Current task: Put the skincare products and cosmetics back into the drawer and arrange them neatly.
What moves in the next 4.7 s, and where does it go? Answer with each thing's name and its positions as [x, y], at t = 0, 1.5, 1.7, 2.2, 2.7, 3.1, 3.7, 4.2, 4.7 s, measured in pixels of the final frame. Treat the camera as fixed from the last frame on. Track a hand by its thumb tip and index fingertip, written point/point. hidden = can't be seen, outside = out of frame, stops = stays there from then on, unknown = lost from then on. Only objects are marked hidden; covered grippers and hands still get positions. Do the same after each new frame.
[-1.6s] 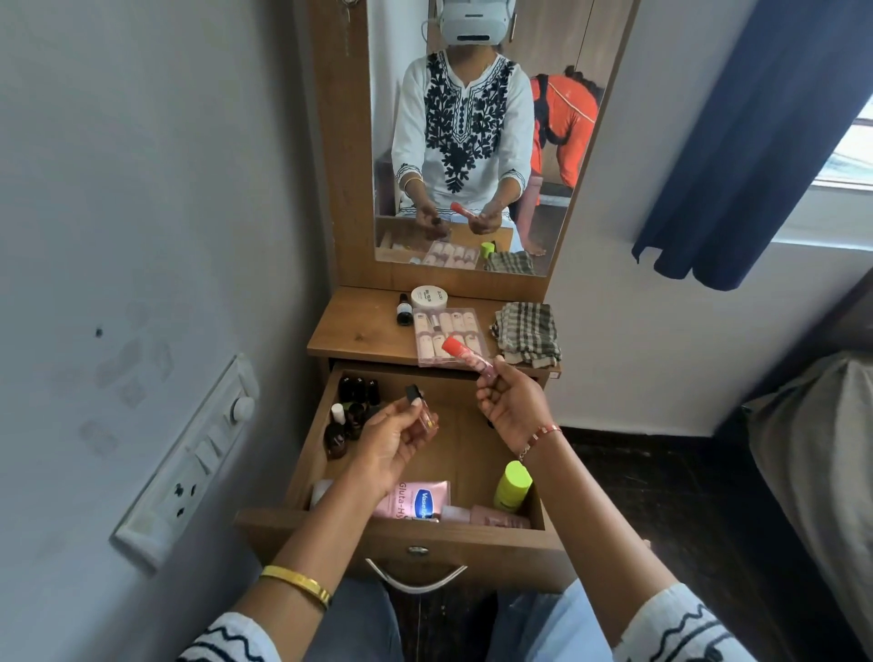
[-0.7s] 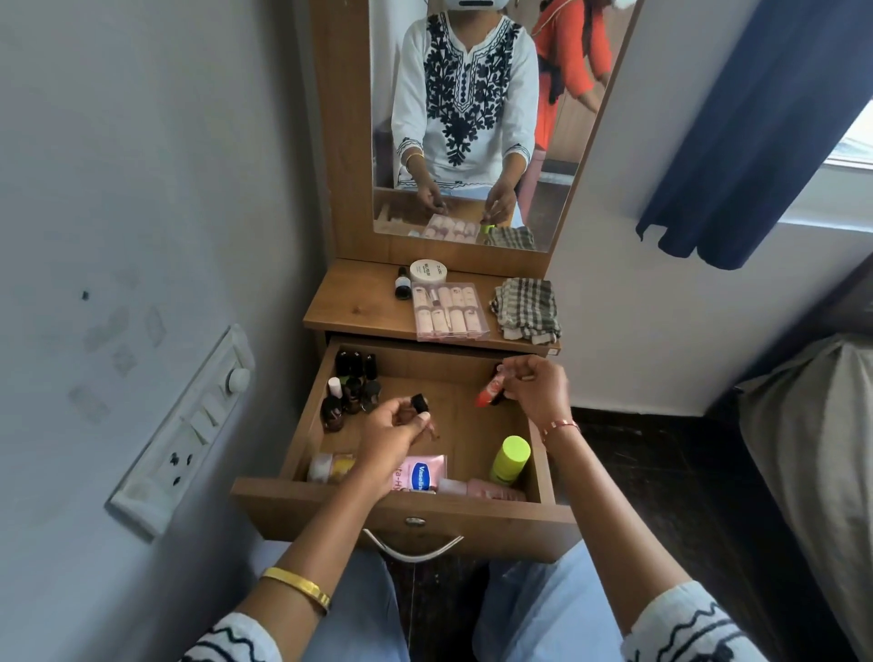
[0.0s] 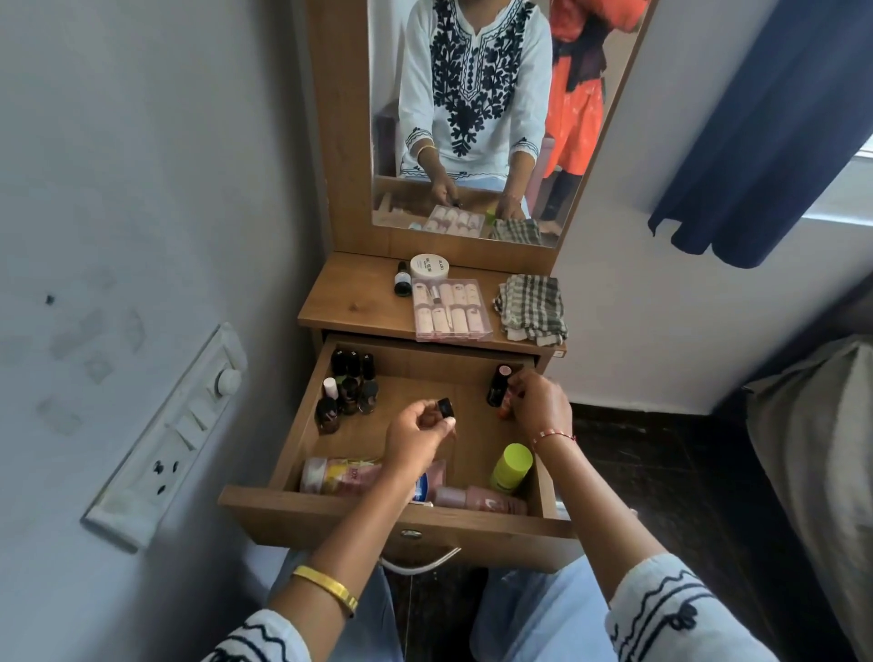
small lip gloss with black cap: [439, 411] [461, 398] [429, 403] [437, 414] [475, 384] [494, 399] [488, 408] stops
left hand: [450, 418]/[445, 406] [452, 421]/[452, 414] [445, 412]/[446, 409] [421, 399]/[435, 401] [420, 417]/[431, 408] stops
right hand: [518, 394]/[512, 381] [462, 394]/[458, 389] [452, 408]/[452, 408] [452, 416]/[449, 409] [490, 379]/[485, 370] [506, 392]/[496, 383] [512, 438]/[510, 419] [494, 403]/[499, 391] [485, 391]/[495, 387]

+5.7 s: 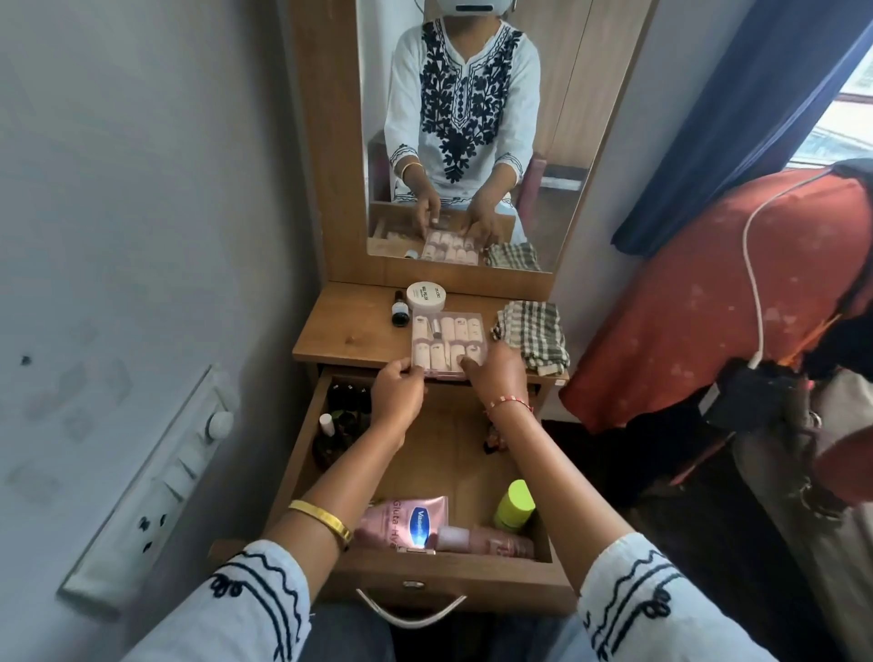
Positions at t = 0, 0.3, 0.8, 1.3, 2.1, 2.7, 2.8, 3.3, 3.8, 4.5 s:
clear box of pink press-on nails: [449, 344] [447, 362] [429, 429] [432, 451] [439, 447] [448, 446] [449, 447] [451, 445] [450, 440] [450, 452]
left hand: [416, 362]/[415, 356] [409, 380]/[407, 378] [387, 445]/[388, 434] [394, 456]/[395, 449] [410, 469]/[416, 456] [413, 479]/[421, 453] [415, 479]/[423, 452] [415, 477]/[423, 453] [419, 451]/[426, 432] [393, 307]/[384, 302]
right hand: [462, 356]/[485, 349] [464, 380]/[487, 372] [450, 453]/[468, 436] [458, 470]/[467, 458] [455, 480]/[449, 473] [458, 478]/[455, 468] [459, 477]/[455, 468] [462, 476]/[459, 466] [436, 468]/[432, 457] [429, 311]/[438, 286]

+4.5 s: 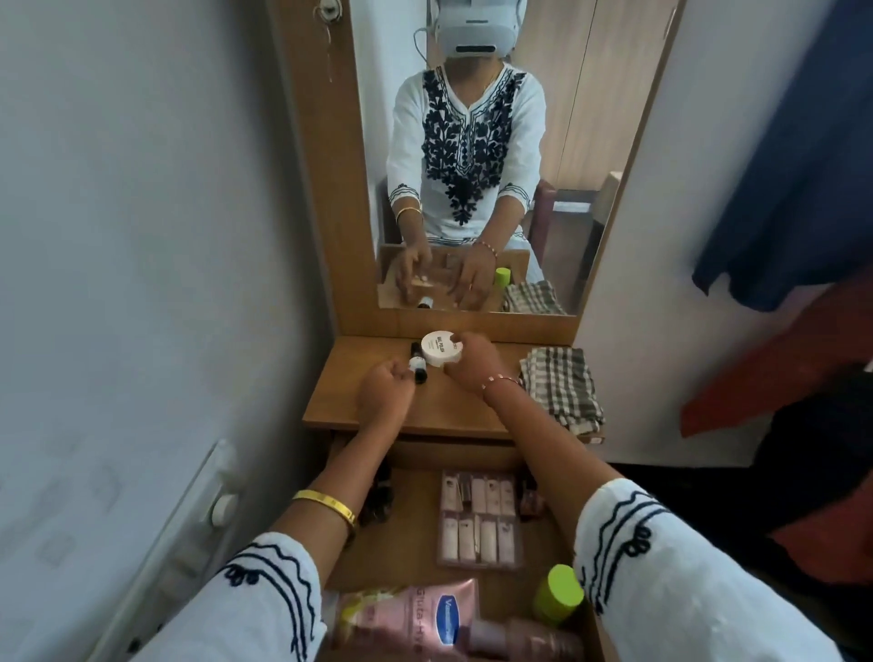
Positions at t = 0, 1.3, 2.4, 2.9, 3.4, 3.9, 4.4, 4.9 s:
round white cream jar: [441, 348] [434, 456] [392, 550] [370, 554] [364, 581] stops
dark serum bottle with white label: [417, 364] [362, 468] [340, 511] [342, 513] [361, 519] [409, 535] [556, 533] [542, 549]
left hand: [407, 365]/[397, 359] [375, 477]/[356, 448] [352, 523]/[326, 491] [350, 530]/[327, 494] [359, 534]/[356, 491] [407, 545]/[402, 498] [457, 550]/[463, 526] [450, 548]/[460, 528]
right hand: [446, 365]/[454, 337] [419, 472]/[442, 413] [397, 545]/[412, 517] [406, 541]/[403, 529] [373, 493]/[375, 472] [423, 512]/[423, 507] [561, 507]/[557, 496] [557, 522]/[545, 496]

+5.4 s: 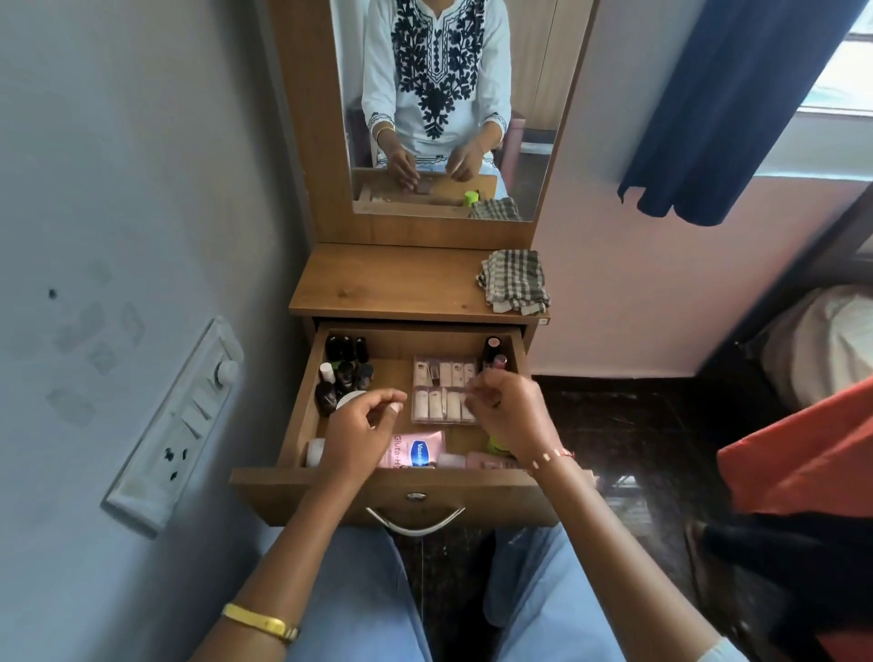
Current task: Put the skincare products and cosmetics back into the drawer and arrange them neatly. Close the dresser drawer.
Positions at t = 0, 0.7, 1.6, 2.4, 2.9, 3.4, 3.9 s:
wooden dresser drawer with metal handle: [416, 430] [416, 419] [418, 384] [420, 377] [420, 354] [420, 343] [421, 341]
left hand: [395, 404]/[402, 392] [397, 460]/[395, 436] [389, 390]/[391, 379] [375, 388]/[376, 391] [379, 355]/[382, 353] [386, 350]/[384, 339] [381, 350]/[385, 339]
right hand: [467, 395]/[464, 390] [451, 470]/[439, 445] [450, 404]/[453, 387] [469, 377]/[487, 398] [470, 338]/[488, 361] [455, 339]/[470, 337] [470, 325]/[475, 323]

